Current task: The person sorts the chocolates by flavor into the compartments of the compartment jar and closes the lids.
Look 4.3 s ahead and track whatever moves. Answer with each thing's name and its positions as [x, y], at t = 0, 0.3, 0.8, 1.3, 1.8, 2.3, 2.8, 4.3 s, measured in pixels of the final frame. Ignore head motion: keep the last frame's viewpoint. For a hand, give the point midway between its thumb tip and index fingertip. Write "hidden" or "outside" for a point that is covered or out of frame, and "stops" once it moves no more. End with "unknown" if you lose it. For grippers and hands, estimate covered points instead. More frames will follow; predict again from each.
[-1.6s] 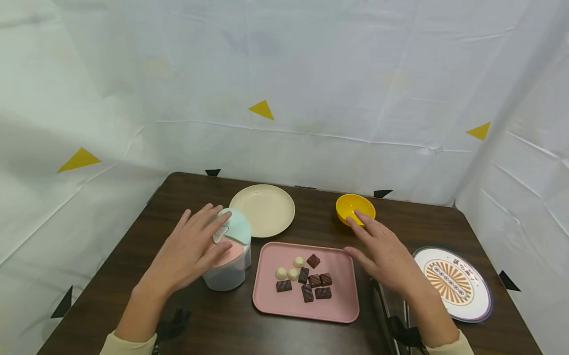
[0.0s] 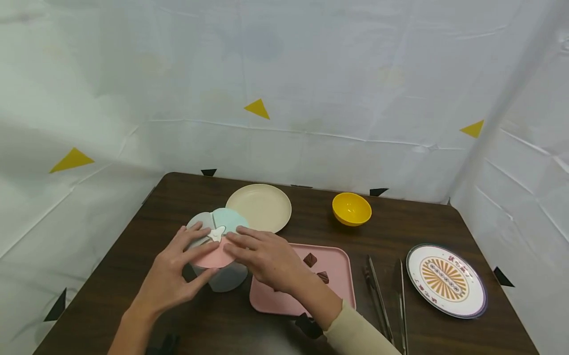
pink flip lid of the compartment jar: [212, 254] [213, 255] [216, 254] [218, 251] [218, 241] [218, 233] [218, 233] [222, 230]
left hand: [223, 253] [223, 254] [226, 254] [224, 250] [213, 237] [212, 232] [219, 236] [220, 237]
right hand: [237, 251] [240, 249] [242, 248] [242, 244] [244, 235] [245, 232] [245, 230] [298, 237]

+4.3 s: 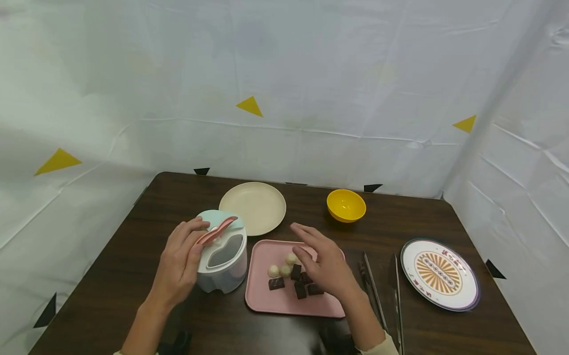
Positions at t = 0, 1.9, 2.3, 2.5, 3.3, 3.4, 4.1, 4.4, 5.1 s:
metal tongs: [386, 307] [385, 289] [375, 280] [359, 285] [343, 295] [342, 295] [342, 293] [343, 292] [337, 281]
dark rectangular chocolate: [315, 289] [315, 289] [315, 289] [315, 289] [315, 289] [315, 289] [316, 284] [316, 281] [309, 268]
right hand: [294, 236] [385, 288] [378, 283] [364, 287] [348, 294] [348, 295] [354, 297] [355, 296] [351, 285]

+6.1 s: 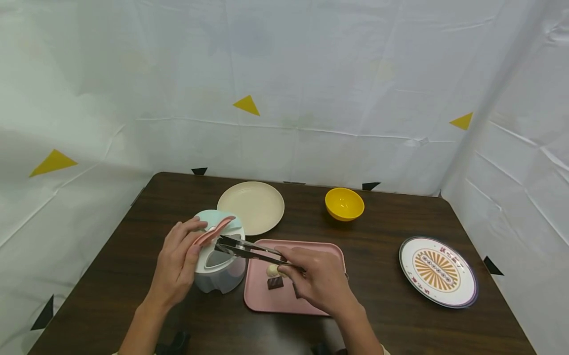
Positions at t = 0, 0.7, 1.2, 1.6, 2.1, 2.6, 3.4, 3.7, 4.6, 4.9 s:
metal tongs: [255, 251] [256, 253] [264, 254] [304, 259] [328, 290] [327, 292] [323, 285] [309, 270] [259, 251] [258, 254]
dark rectangular chocolate: [299, 289] [299, 289] [299, 289] [299, 289] [299, 289] [297, 288] [293, 279] [276, 262] [229, 241] [228, 242]
right hand: [279, 257] [272, 255] [284, 255] [319, 267] [341, 290] [339, 291] [338, 286] [325, 275] [281, 259] [279, 259]

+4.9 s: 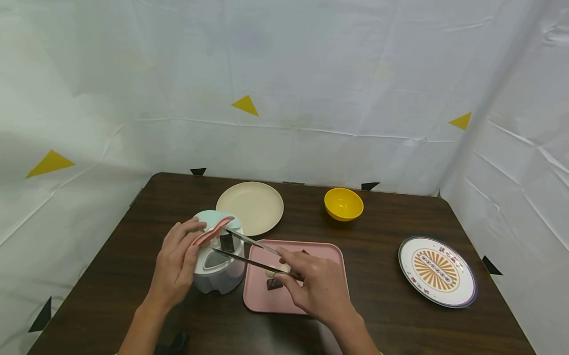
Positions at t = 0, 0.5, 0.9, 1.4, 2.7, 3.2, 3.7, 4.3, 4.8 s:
metal tongs: [257, 254] [259, 254] [283, 251] [313, 270] [319, 273] [317, 266] [302, 256] [263, 255] [255, 257]
dark rectangular chocolate: [294, 270] [294, 270] [294, 270] [294, 270] [297, 267] [294, 256] [278, 243] [238, 242] [228, 246]
right hand: [278, 259] [281, 260] [300, 259] [324, 273] [331, 276] [331, 269] [323, 261] [286, 261] [275, 262]

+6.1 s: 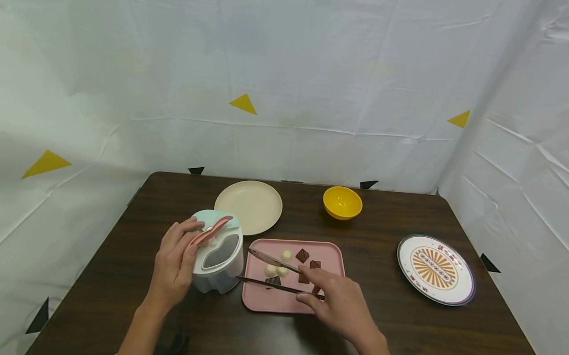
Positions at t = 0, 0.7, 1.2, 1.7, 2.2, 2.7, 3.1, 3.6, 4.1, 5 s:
metal tongs: [284, 276] [295, 286] [296, 287] [293, 279] [272, 260] [250, 252] [249, 254] [256, 261] [307, 254] [385, 270]
dark rectangular chocolate: [273, 282] [273, 282] [273, 280] [271, 271] [245, 248] [222, 239] [221, 248] hidden hidden hidden
right hand: [298, 277] [310, 285] [310, 288] [311, 281] [295, 266] [272, 261] [271, 262] [276, 266] [320, 261] [388, 274]

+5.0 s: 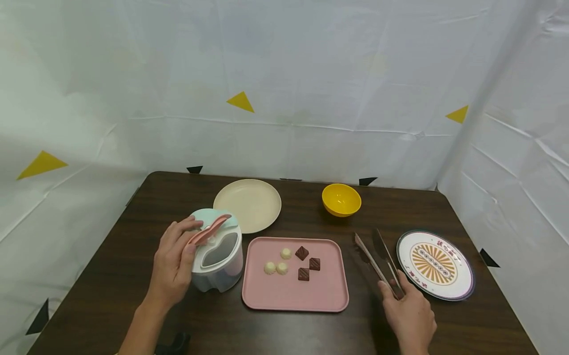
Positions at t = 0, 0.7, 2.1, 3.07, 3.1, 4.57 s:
metal tongs: [384, 267] [385, 271] [379, 276] [380, 279] [380, 279] [382, 287]
right hand: [387, 270] [388, 276] [380, 280] [380, 280] [381, 280] [249, 242]

